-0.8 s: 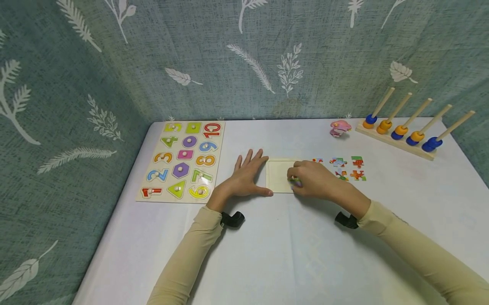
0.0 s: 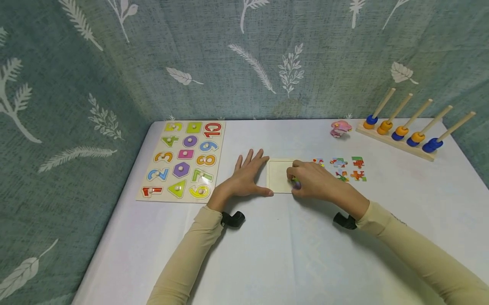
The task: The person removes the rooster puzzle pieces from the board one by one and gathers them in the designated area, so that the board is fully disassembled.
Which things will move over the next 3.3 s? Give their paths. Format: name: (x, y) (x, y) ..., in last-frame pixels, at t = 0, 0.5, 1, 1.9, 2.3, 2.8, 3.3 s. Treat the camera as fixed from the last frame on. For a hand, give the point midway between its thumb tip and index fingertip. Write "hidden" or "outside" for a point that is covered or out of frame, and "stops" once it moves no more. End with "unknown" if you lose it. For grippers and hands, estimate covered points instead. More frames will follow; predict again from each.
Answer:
green and purple jigsaw piece: (296, 182) (295, 182) (307, 182) (325, 182) (338, 183) (351, 183) hidden
right hand: (285, 186) (284, 186) (295, 185) (312, 185) (323, 184) (336, 185) unknown

